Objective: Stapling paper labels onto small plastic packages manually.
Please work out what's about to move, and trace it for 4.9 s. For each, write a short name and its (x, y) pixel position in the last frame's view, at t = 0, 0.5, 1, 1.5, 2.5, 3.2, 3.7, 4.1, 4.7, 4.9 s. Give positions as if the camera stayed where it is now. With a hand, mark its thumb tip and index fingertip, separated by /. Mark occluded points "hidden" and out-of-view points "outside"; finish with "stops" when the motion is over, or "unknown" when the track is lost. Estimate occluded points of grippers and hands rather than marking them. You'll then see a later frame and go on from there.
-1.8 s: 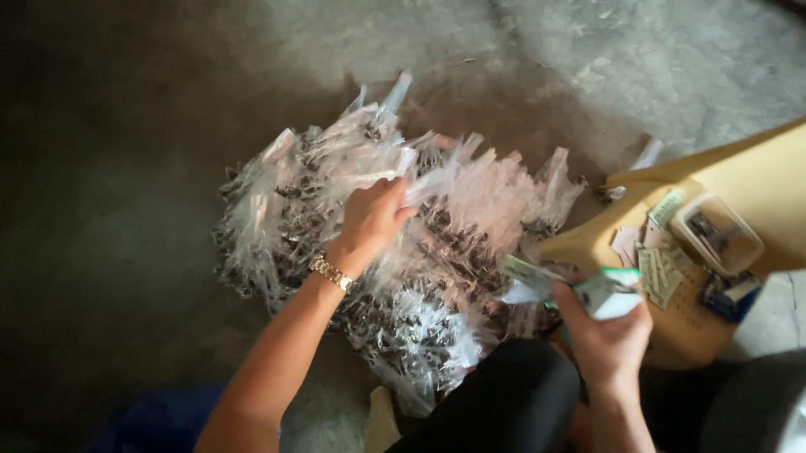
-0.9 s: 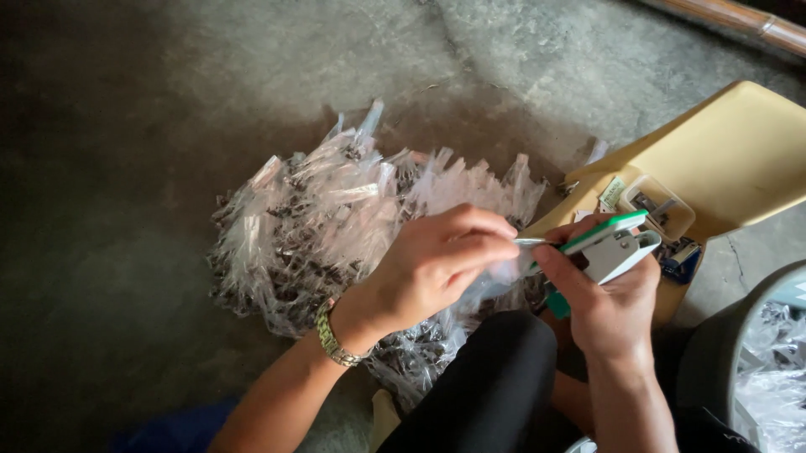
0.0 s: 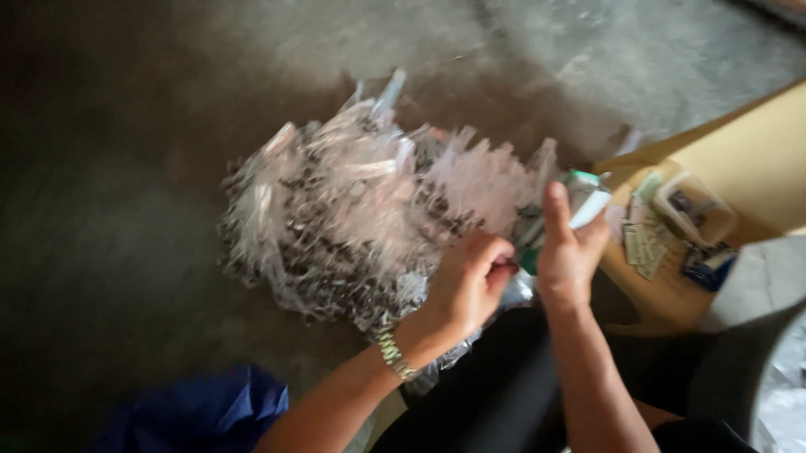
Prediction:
green and white stapler: (569, 211) (587, 247) (603, 262) (552, 243) (632, 258) (633, 204) (594, 204) (585, 214) (592, 257) (571, 260)
paper label with clear packets: (516, 267) (519, 234) (539, 242) (480, 227) (552, 245) (527, 251) (526, 253) (527, 256) (526, 233) (522, 227)
small clear plastic packets: hidden hidden (340, 188) (461, 147) (516, 276) hidden hidden hidden hidden hidden
left hand: (515, 266)/(511, 255) (497, 228)/(502, 218) (349, 206)/(347, 206) (462, 178)/(444, 174) (541, 262)/(572, 241) (545, 252)/(551, 246) (537, 258)/(526, 249) (533, 269)/(521, 257) (534, 248)/(501, 215) (526, 281)/(494, 188)
right hand: (554, 183)/(561, 192) (556, 250)/(574, 232) (581, 260)/(592, 246) (502, 245)/(527, 236) (570, 261)/(604, 244) (614, 177)/(606, 200) (571, 175)/(569, 214) (569, 185)/(566, 221) (541, 256)/(566, 251) (526, 254)/(555, 249)

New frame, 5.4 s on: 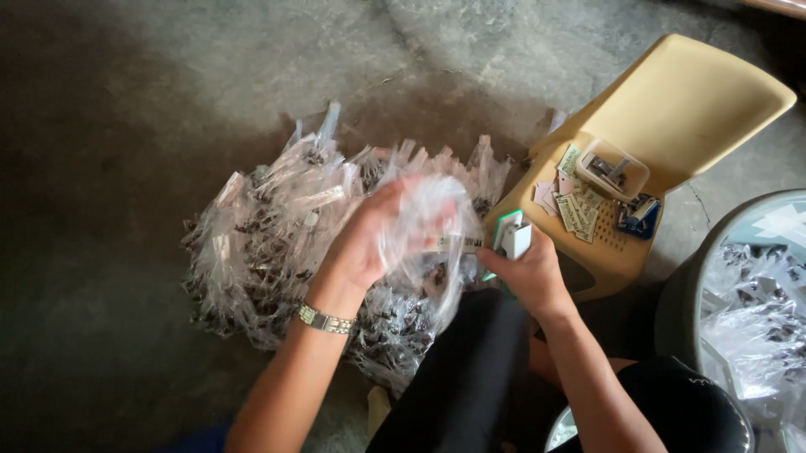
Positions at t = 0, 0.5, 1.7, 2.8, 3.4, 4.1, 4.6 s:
green and white stapler: (509, 239) (522, 248) (603, 245) (693, 276) outside (672, 331) (756, 343)
paper label with clear packets: (447, 239) (472, 240) (560, 264) (667, 291) outside (717, 302) (717, 302)
paper label with clear packets: hidden hidden hidden (582, 223) (582, 223) (582, 223) (557, 220)
left hand: (409, 186)/(427, 179) (452, 253)/(455, 247) (542, 308)/(526, 283) (591, 334)/(586, 313) (517, 325)/(529, 302) (496, 262)/(506, 245) (539, 248)/(546, 239)
right hand: (478, 257)/(493, 249) (478, 263)/(499, 254) (576, 266)/(599, 243) (646, 301)/(669, 262) outside (682, 345)/(687, 329) (716, 340)/(736, 328)

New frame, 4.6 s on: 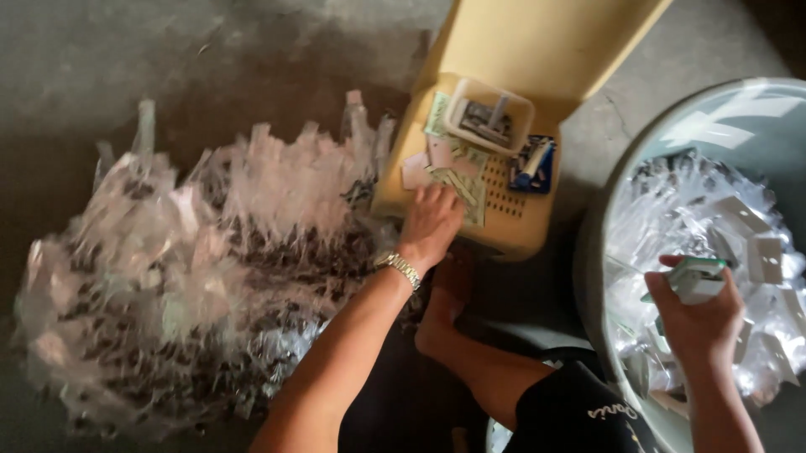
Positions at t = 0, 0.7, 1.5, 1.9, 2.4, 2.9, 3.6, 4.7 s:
green and white stapler: (693, 278) (545, 203) (413, 247) (401, 255) (329, 247) (336, 286) (321, 236) (408, 220)
paper label with clear packets: (453, 187) (429, 268) (343, 261) (301, 280) (134, 325) (36, 451) (190, 390) (319, 229)
small clear plastic packets: hidden hidden (201, 231) (207, 200) (228, 264) (195, 382) hidden hidden
left hand: (451, 216)/(456, 202) (432, 263)/(444, 254) (228, 246)/(229, 243) (217, 238)/(207, 232) (145, 375)/(91, 329) (222, 433)/(168, 378) (281, 327)/(259, 324) (214, 259)/(218, 254)
right hand: (651, 282)/(671, 264) (520, 229)/(523, 205) (394, 265)/(399, 236) (368, 274)/(377, 251) (274, 276)/(289, 253) (294, 317)/(290, 290) (287, 209)/(310, 231) (382, 225)/(389, 208)

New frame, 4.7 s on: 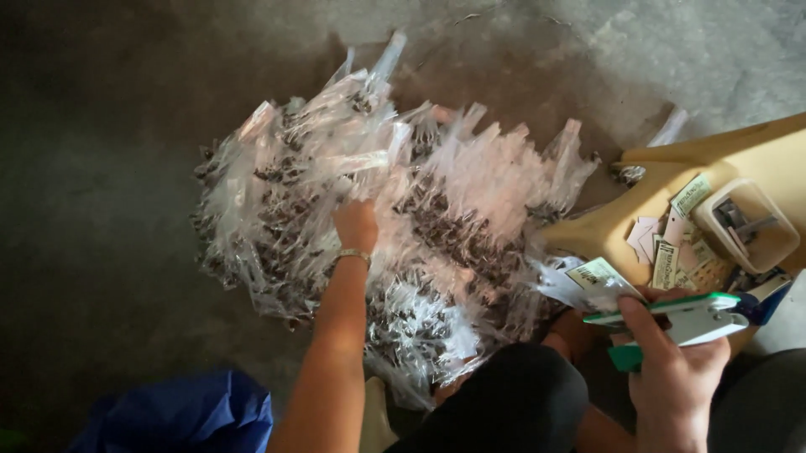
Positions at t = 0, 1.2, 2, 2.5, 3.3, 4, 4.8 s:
green and white stapler: (674, 321) (634, 310) (757, 376) (740, 382) (716, 311) (654, 320) (648, 314)
paper label with clear packets: (592, 282) (551, 288) (592, 342) (583, 352) (529, 286) (572, 281) (553, 301)
small clear plastic packets: (360, 189) (384, 179) (598, 308) (555, 370) hidden hidden hidden
small clear plastic packets: hidden hidden hidden hidden hidden (370, 232) (555, 350)
left hand: (363, 216)/(367, 214) (382, 211)/(372, 203) (584, 388)/(606, 306) (559, 373)/(567, 352) (500, 285)/(501, 273) (381, 255)/(375, 257) (596, 372)/(564, 341)
right hand: (634, 307)/(652, 296) (585, 307)/(601, 292) (648, 356)/(702, 344) (634, 361)/(675, 354) (653, 294)/(681, 282) (614, 315)/(640, 305) (578, 295)/(612, 298)

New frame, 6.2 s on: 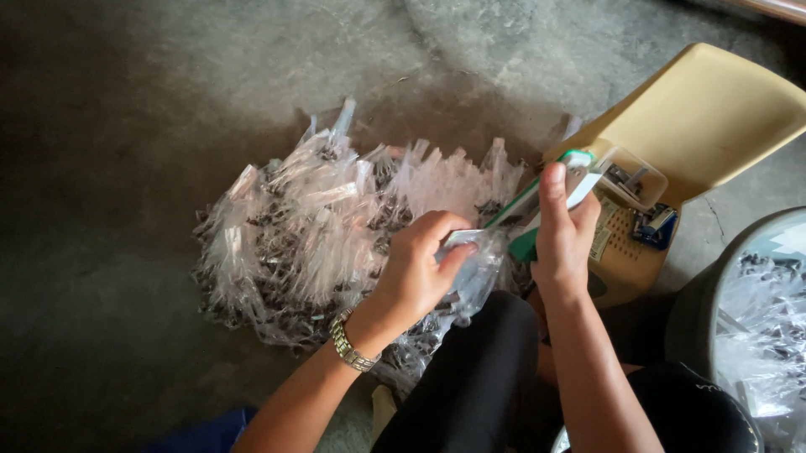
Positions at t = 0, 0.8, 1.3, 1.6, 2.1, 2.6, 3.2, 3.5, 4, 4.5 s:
green and white stapler: (554, 195) (542, 244) (518, 253) (535, 251) (512, 264) outside (774, 403) (741, 416) (756, 422) (664, 285)
paper label with clear packets: (467, 243) (481, 240) (476, 253) (477, 249) (475, 273) (718, 277) (701, 366) (693, 364) hidden hidden
paper label with clear packets: hidden (579, 228) (579, 228) (579, 228) (579, 228) (579, 228) (579, 228) (579, 228) (552, 228) (581, 222)
left hand: (478, 244)/(472, 231) (483, 243)/(458, 220) (465, 253)/(461, 234) (430, 181)/(454, 157) (496, 282)/(519, 233) (442, 318)/(453, 295) (491, 278)/(500, 260) (538, 247)/(569, 224) (558, 237)/(555, 233) (572, 230)/(578, 226)
right hand: (556, 162)/(542, 187) (496, 255)/(517, 246) (504, 255)/(521, 243) (490, 267)/(519, 258) (502, 290)/(522, 260) outside (785, 411)/(784, 407) (741, 434)/(755, 427) (745, 439)/(760, 420) (679, 273)/(677, 266)

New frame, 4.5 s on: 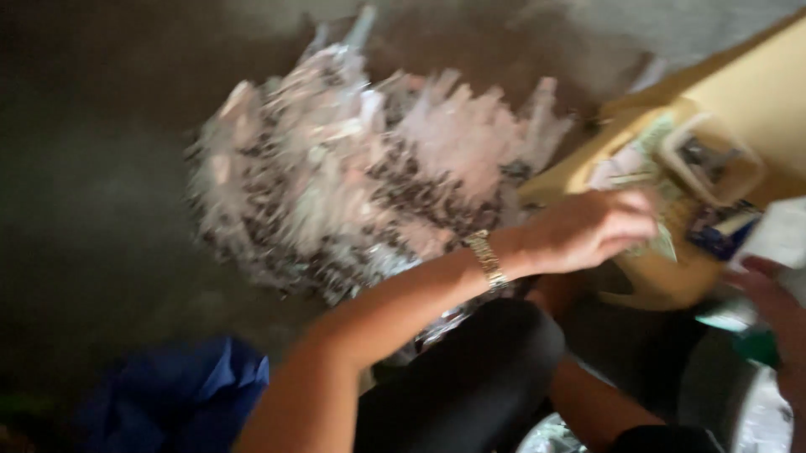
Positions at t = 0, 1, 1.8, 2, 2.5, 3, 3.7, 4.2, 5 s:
green and white stapler: (749, 321) (660, 225) (624, 216) (692, 220) (762, 297) (664, 208) (607, 246) (616, 232) (659, 205)
paper label with clear packets: (657, 234) (607, 195) (566, 192) (588, 171) (620, 255) (551, 258) (552, 232) (553, 220) (563, 202)
small clear plastic packets: hidden (452, 136) (578, 125) (593, 192) (584, 285) hidden hidden hidden hidden
small clear plastic packets: hidden hidden hidden hidden hidden hidden (449, 101) (455, 118) (596, 120)
left hand: (642, 242)/(652, 239) (467, 165)/(459, 161) (550, 161)/(551, 153) (600, 297)/(590, 243) (634, 364)/(693, 314) (570, 268)/(575, 250) (457, 129)/(459, 127) (451, 149)/(442, 156) (529, 176)/(554, 175)
right hand: (778, 312)/(778, 302) (627, 219)/(657, 187) (578, 216)/(617, 209) (621, 205)/(664, 196) (631, 277)/(690, 270) (665, 159)/(631, 205) (571, 243)/(584, 236) (578, 232)/(593, 223) (591, 206)/(644, 191)

